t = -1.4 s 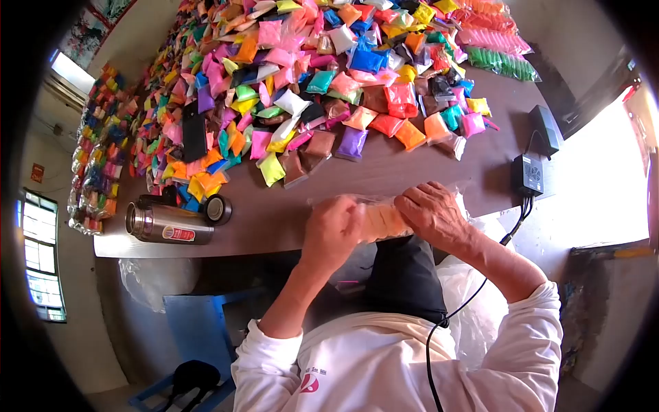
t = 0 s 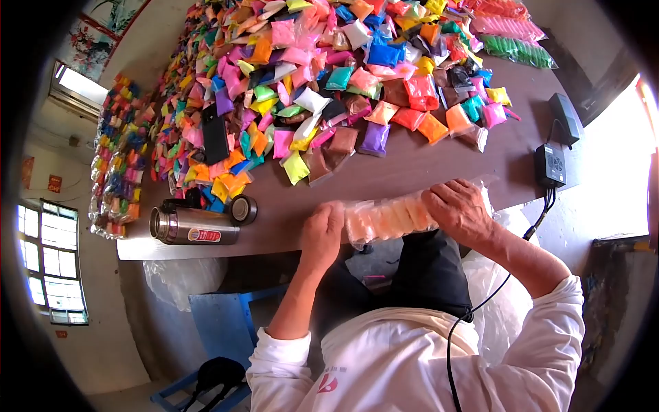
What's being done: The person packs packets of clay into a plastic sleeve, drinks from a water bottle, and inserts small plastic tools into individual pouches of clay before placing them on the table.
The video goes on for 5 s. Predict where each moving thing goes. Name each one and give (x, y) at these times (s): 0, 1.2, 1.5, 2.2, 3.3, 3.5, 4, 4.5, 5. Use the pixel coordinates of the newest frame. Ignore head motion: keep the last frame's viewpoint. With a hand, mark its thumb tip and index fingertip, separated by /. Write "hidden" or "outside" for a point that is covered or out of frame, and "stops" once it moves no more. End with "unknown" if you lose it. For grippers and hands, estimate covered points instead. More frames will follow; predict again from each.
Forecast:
clear plastic sleeve of peach clay packets: (389, 218) (415, 208) (416, 207) (420, 205) (416, 207) (418, 206) (425, 206) (440, 155) (551, 54)
left hand: (339, 206)/(340, 208) (345, 218)/(343, 221) (345, 217)/(342, 221) (349, 216)/(347, 218) (352, 216)/(347, 224) stops
right hand: (435, 208)/(430, 195) (489, 148)/(487, 181) (486, 161)/(481, 175) (483, 177)/(487, 177) (453, 215)/(459, 188) (443, 225)/(451, 189) (434, 226)/(429, 214) (462, 166)/(460, 163) (559, 52)/(556, 58)

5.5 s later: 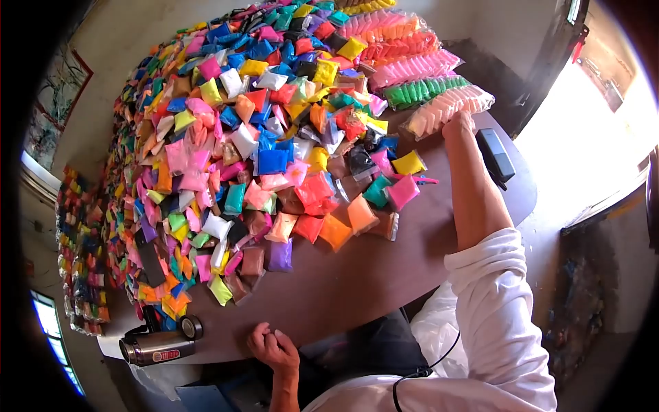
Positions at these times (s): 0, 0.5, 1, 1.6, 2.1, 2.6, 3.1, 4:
black rectangular power bank: (495, 156) (495, 156) (495, 156) (493, 157) (499, 176) stops
right hand: (463, 102)/(458, 103) (457, 102)/(466, 115) (440, 103)/(463, 113) (480, 134)/(496, 132) (497, 176)/(510, 165) outside outside outside

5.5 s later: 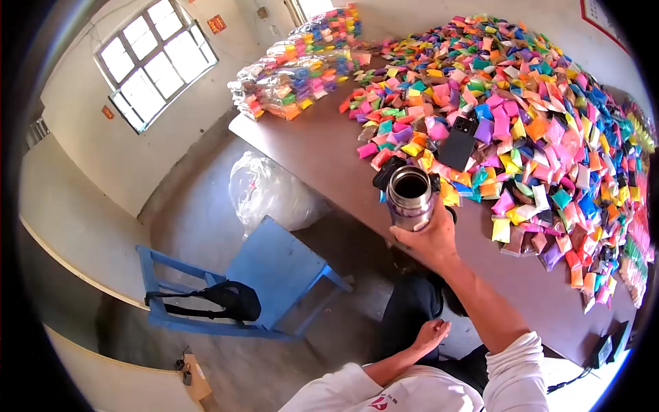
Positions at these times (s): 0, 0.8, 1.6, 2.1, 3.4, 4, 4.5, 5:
steel water bottle with red label: (411, 201) outside outside outside hidden outside (558, 321) (487, 228)
left hand: (449, 323)/(444, 333) (456, 344)/(452, 341) stops
right hand: (396, 228)/(424, 198) (465, 407)/(487, 385) unknown

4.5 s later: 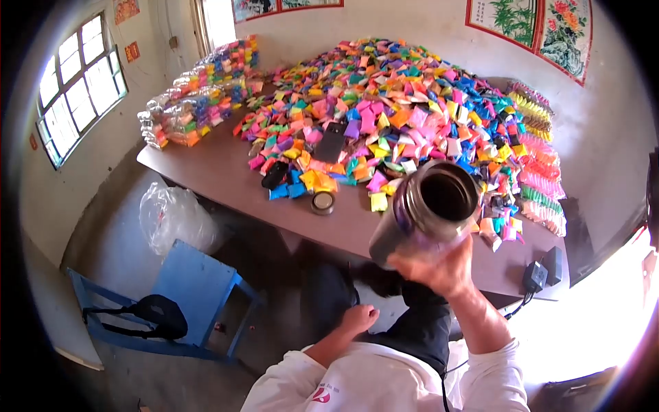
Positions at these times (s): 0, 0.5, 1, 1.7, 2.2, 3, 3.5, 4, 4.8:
steel water bottle with red label: (422, 216) (356, 191) (335, 186) (335, 195) stops
small pouch of brown clay: (492, 241) (492, 241) (492, 241) (492, 241) (495, 240) (431, 296) (404, 311) stops
left hand: (378, 310)/(370, 314) (378, 310)/(369, 314) (376, 309)/(367, 313) (379, 312)/(368, 316) (379, 311)/(369, 315) (385, 310)/(381, 323) (401, 321)/(403, 328) (404, 326)/(404, 335) (403, 323)/(403, 335)
right hand: (396, 260)/(420, 199) (341, 214)/(365, 188) (327, 215)/(358, 186) (437, 223)/(438, 221) (490, 241)/(496, 239) (426, 292)/(430, 297) (404, 309)/(402, 313) (406, 308)/(406, 322) (400, 308)/(400, 311)

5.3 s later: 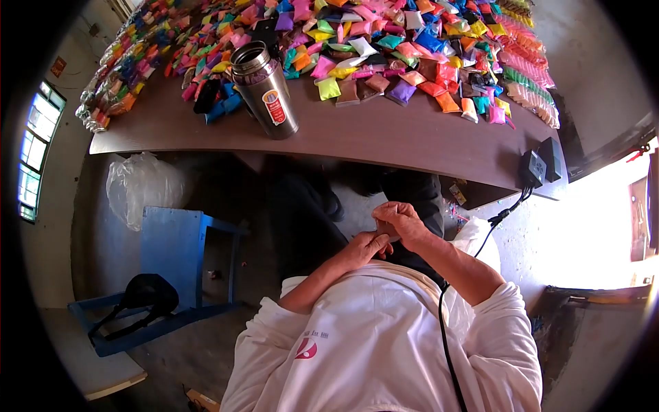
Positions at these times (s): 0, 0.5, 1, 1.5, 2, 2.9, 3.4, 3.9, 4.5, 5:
left hand: (388, 237)/(389, 250) (383, 234)/(389, 245) (384, 233)/(391, 247) (374, 225)/(379, 249) (374, 227)/(384, 242) stops
right hand: (379, 210)/(377, 212) (389, 218)/(384, 226) (388, 215)/(379, 227) (391, 214)/(388, 216) (386, 222)/(384, 227) (391, 212)/(386, 228) (390, 216)/(382, 229) (389, 213)/(383, 228) (383, 223)/(381, 239) (383, 219)/(379, 232)

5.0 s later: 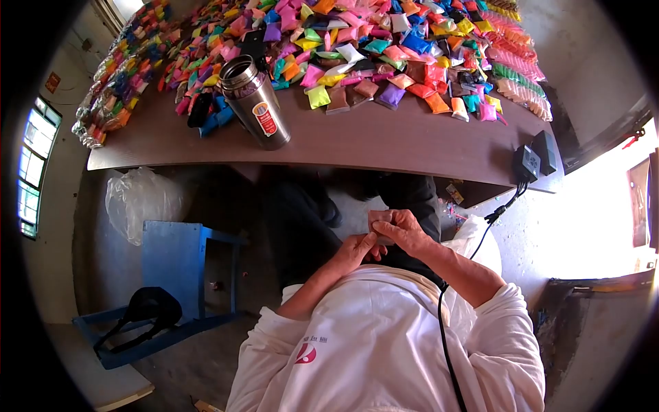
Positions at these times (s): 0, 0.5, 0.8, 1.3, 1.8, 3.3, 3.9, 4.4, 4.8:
small pouch of brown clay: (380, 224) (378, 227) (382, 223) (381, 230) (379, 229) (380, 221) (379, 219) (361, 140) (341, 123)
left hand: (373, 233)/(382, 251) (369, 227)/(378, 250) (360, 222)/(378, 245) (371, 229)/(376, 251) (365, 226)/(366, 250) (371, 232)/(378, 246) (371, 230)/(375, 248) (358, 223)/(358, 243) (351, 223)/(354, 238)
right hand: (377, 223)/(375, 236) (382, 223)/(372, 229) (375, 226)/(378, 228) (380, 218)/(376, 229) (382, 219)/(374, 229) (380, 217)/(379, 226) (378, 221)/(375, 230) (361, 135)/(367, 122) (354, 106)/(359, 97)

